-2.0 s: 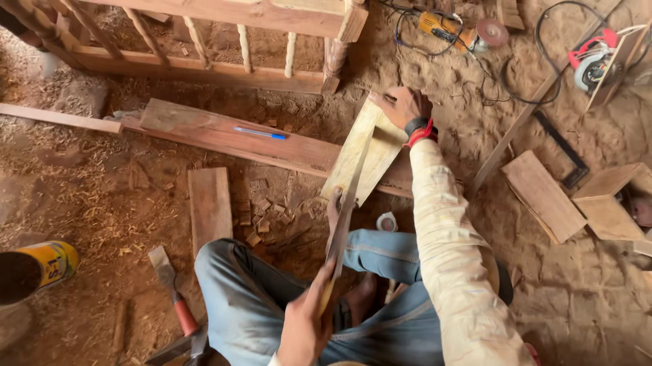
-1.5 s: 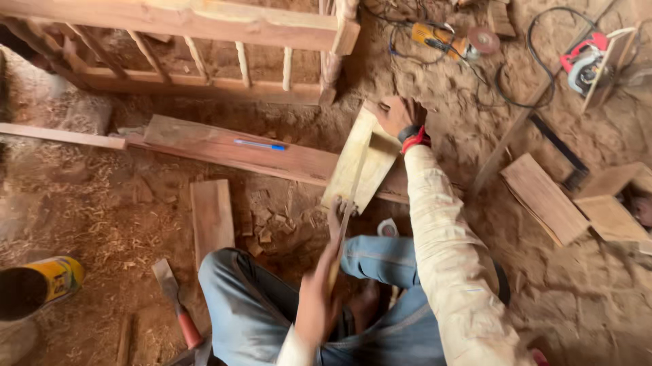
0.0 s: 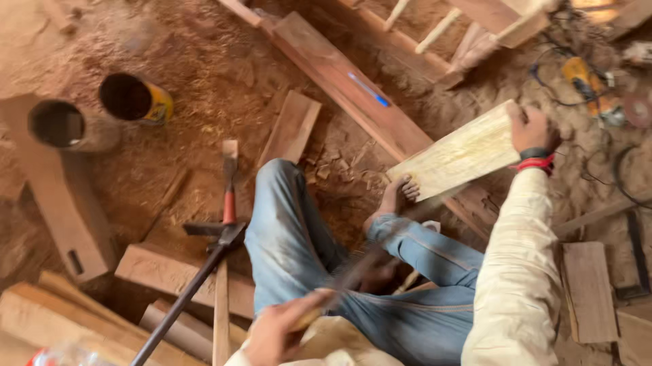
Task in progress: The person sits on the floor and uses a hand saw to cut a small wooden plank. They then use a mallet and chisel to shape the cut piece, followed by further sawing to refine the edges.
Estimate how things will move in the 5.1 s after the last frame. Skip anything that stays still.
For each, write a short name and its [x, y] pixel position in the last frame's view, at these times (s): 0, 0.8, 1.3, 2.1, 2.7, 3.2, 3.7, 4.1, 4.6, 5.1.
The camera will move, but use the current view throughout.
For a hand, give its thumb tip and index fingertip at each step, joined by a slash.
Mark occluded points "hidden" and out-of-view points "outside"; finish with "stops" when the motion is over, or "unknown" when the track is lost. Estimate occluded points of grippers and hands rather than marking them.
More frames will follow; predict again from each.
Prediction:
pale wooden plank: [456, 155] [482, 166] [416, 167] [380, 165] [435, 173] [435, 170] [435, 168] [434, 169] [439, 178] [433, 168]
hand saw with wooden handle: [375, 251] [247, 122] [245, 134] [253, 128] stops
long-handled metal adze: [211, 262] [211, 262] [211, 262] [211, 262] [211, 262] [211, 262] [228, 249] [228, 251] [226, 252] [213, 243]
left hand: [309, 333]/[329, 289] [251, 202]/[250, 168] [242, 216]/[235, 186] [340, 155]/[359, 150] [432, 145]/[432, 152] [366, 157]/[364, 143] [256, 242]/[236, 226] [246, 248]/[229, 245] [242, 248]/[225, 256] [225, 248]/[218, 259]
right hand: [505, 107]/[515, 116] [515, 166]/[548, 155] [427, 153]/[441, 138] [430, 232]/[440, 216] [514, 128]/[469, 109] [477, 138]/[463, 132] [473, 139]/[453, 117] [482, 134]/[470, 123] [472, 159]/[457, 142] [491, 125]/[484, 133]

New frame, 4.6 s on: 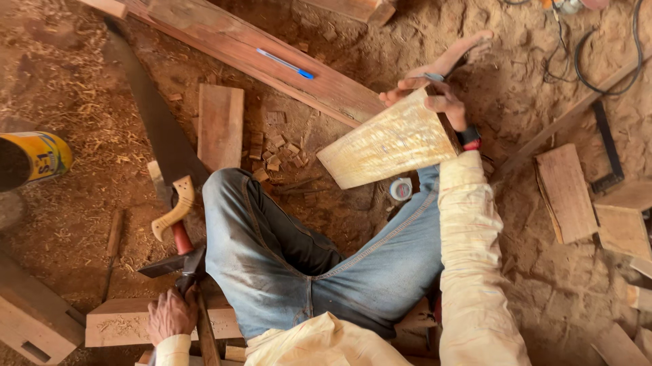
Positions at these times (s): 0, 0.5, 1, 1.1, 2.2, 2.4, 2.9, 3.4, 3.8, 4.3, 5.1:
pale wooden plank: [389, 140] [382, 124] [378, 130] [374, 120] [359, 139] [366, 130] [353, 145] [373, 146] [379, 127] [362, 131] [380, 123]
long-handled metal adze: [183, 286] [156, 290] [266, 223] [305, 205] [331, 181] [261, 156] [322, 158] [371, 148] outside [354, 122] [379, 107]
left hand: [193, 284]/[178, 298] [161, 303]/[161, 314] [271, 265]/[282, 252] [304, 260]/[311, 256] [351, 214]/[348, 216] [248, 271]/[256, 268] [321, 217]/[303, 235] [361, 191]/[365, 190] unknown
right hand: [425, 104]/[400, 86] [439, 47]/[433, 59] [429, 46]/[418, 64] [412, 53]/[402, 72] [402, 50]/[395, 71] [404, 50]/[397, 72] [380, 58]/[377, 54] [428, 44]/[428, 54] [430, 38]/[419, 61] [417, 37]/[408, 49] [439, 34]/[426, 48]

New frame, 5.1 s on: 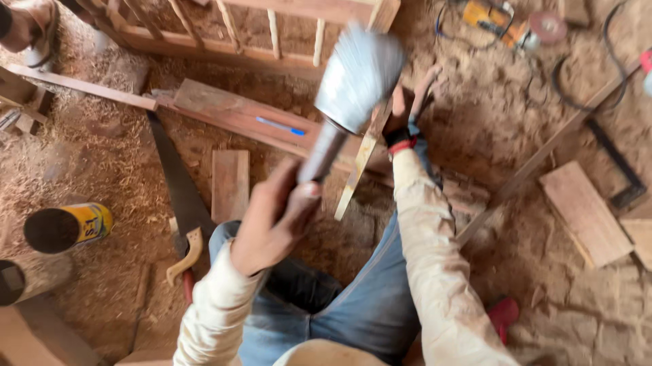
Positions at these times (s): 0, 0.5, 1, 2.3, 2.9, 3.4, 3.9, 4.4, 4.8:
pale wooden plank: [362, 163] [361, 165] [374, 149] [371, 148] [373, 154] [398, 162] [392, 160] [398, 149] [411, 138]
long-handled metal adze: [326, 147] [327, 171] [341, 158] [346, 135] [260, 245] [263, 258] [283, 211] [246, 218] [246, 218]
thin pale wood strip: hidden hidden hidden hidden hidden [387, 259] [387, 259] [366, 263] [302, 207]
left hand: [316, 186]/[321, 179] [329, 171]/[324, 187] [345, 180]/[348, 171] [339, 172]/[341, 177] [253, 273]/[272, 271] [281, 280]/[284, 285] [289, 234]/[287, 214] [350, 228]/[353, 217] [303, 228]/[303, 208]
right hand: [396, 88]/[387, 99] [387, 95]/[385, 107] [410, 83]/[401, 94] [409, 74]/[394, 92] [418, 83]/[408, 96] [435, 87]/[431, 104] [464, 94]/[454, 114] [501, 92]/[483, 113] [545, 80]/[526, 99]

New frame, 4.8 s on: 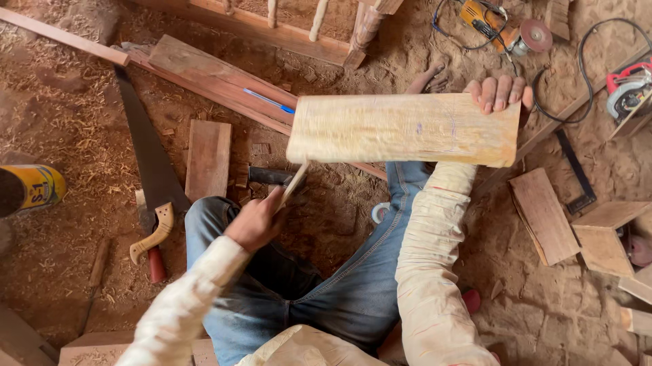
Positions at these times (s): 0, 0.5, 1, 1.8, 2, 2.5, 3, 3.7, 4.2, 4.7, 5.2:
pale wooden plank: [403, 129] [393, 142] [392, 150] [363, 143] [361, 140] [348, 150] [353, 134] [351, 137] [351, 139] [345, 157] [351, 142]
long-handled metal adze: [271, 183] [271, 183] [271, 183] [279, 207] [286, 196] [358, 126] [377, 55] [317, 43] [385, 47] [370, 139] [386, 93]
thin pale wood strip: [288, 190] [209, 219] [168, 212] [161, 217] stops
left hand: [286, 211]/[288, 191] [249, 218]/[244, 200] [195, 211]/[175, 207] [280, 217]/[265, 213] [277, 208]/[267, 214] [321, 178]/[322, 186] [314, 149]/[326, 148] [295, 155]/[303, 144] [283, 163]/[267, 136] [329, 175]/[324, 181] [326, 175]/[327, 163]
right hand: [536, 85]/[517, 102] [481, 73]/[471, 86] [474, 81]/[461, 94] [415, 73]/[407, 90] [408, 66]/[399, 81] [413, 75]/[407, 73] [398, 68]/[390, 78] [393, 70]/[386, 80] [395, 71]/[384, 78] [399, 75]/[388, 84] [392, 73]/[382, 83]

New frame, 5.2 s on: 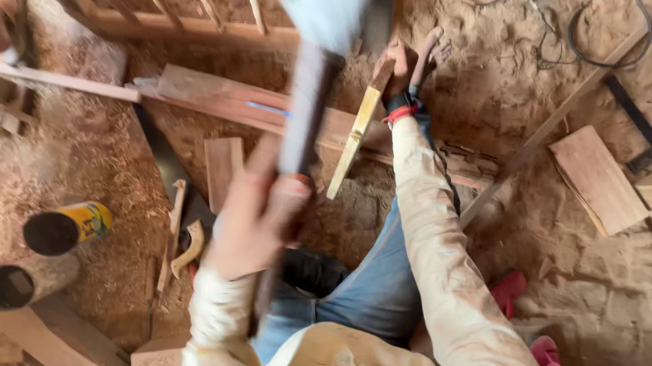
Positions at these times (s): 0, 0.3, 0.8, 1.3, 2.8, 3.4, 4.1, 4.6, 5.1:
pale wooden plank: [360, 129] [362, 130] [361, 131] [359, 130] [336, 152] [345, 170] [337, 154] [346, 145] [337, 154]
long-handled metal adze: [309, 91] [153, 102] [316, 159] [303, 154] [273, 118] [333, 170] [50, 133] [310, 170] [158, 110]
left hand: [304, 182]/[307, 167] [267, 169]/[265, 149] [312, 186]/[310, 186] [299, 179]/[295, 178] [260, 198]/[261, 184] [312, 201]/[311, 204] [218, 182]/[229, 175] [297, 192]/[295, 197] [190, 196]/[195, 169]
right hand: [394, 45]/[384, 59] [396, 47]/[386, 62] [399, 48]/[389, 60] [392, 47]/[385, 50] [352, 76]/[352, 90] [352, 85]/[358, 85] [355, 78]/[358, 85] [371, 68]/[370, 77] [362, 80]/[362, 87]

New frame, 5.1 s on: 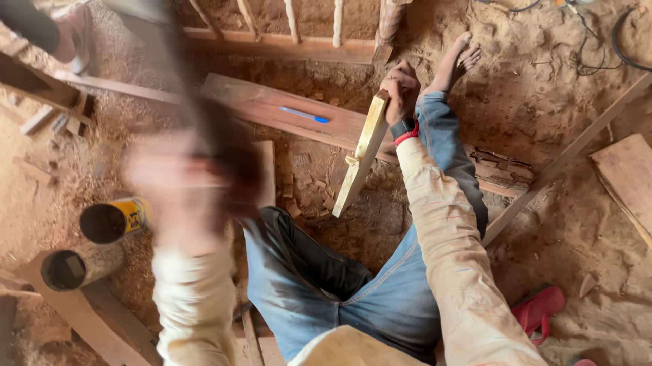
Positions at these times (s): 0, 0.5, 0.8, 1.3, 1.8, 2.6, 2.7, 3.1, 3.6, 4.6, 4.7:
pale wooden plank: [361, 155] [360, 158] [363, 146] [360, 154] [360, 155] [362, 154] [362, 154] [365, 151] [371, 143] [363, 153] [363, 154]
long-handled metal adze: [199, 97] [333, 169] [318, 164] [199, 98] [334, 166] [158, 131] [156, 88] [329, 165] [322, 161] [306, 129] [201, 100]
left hand: [223, 177]/[227, 154] [324, 196]/[329, 201] [309, 185]/[309, 189] [216, 161]/[229, 138] [330, 187]/[332, 192] [159, 153]/[150, 131] [244, 157]/[230, 145] [319, 191]/[316, 191] [312, 181]/[310, 180] [286, 179]/[291, 174] [209, 142]/[211, 123]
right hand: [388, 82]/[388, 88] [382, 84]/[382, 90] [393, 71]/[395, 79] [389, 79]/[389, 88] [402, 75]/[397, 84] [396, 82]/[394, 91] [397, 81]/[395, 91] [398, 81]/[397, 86] [415, 66]/[411, 76] [399, 82]/[400, 88] [400, 83]/[400, 90]

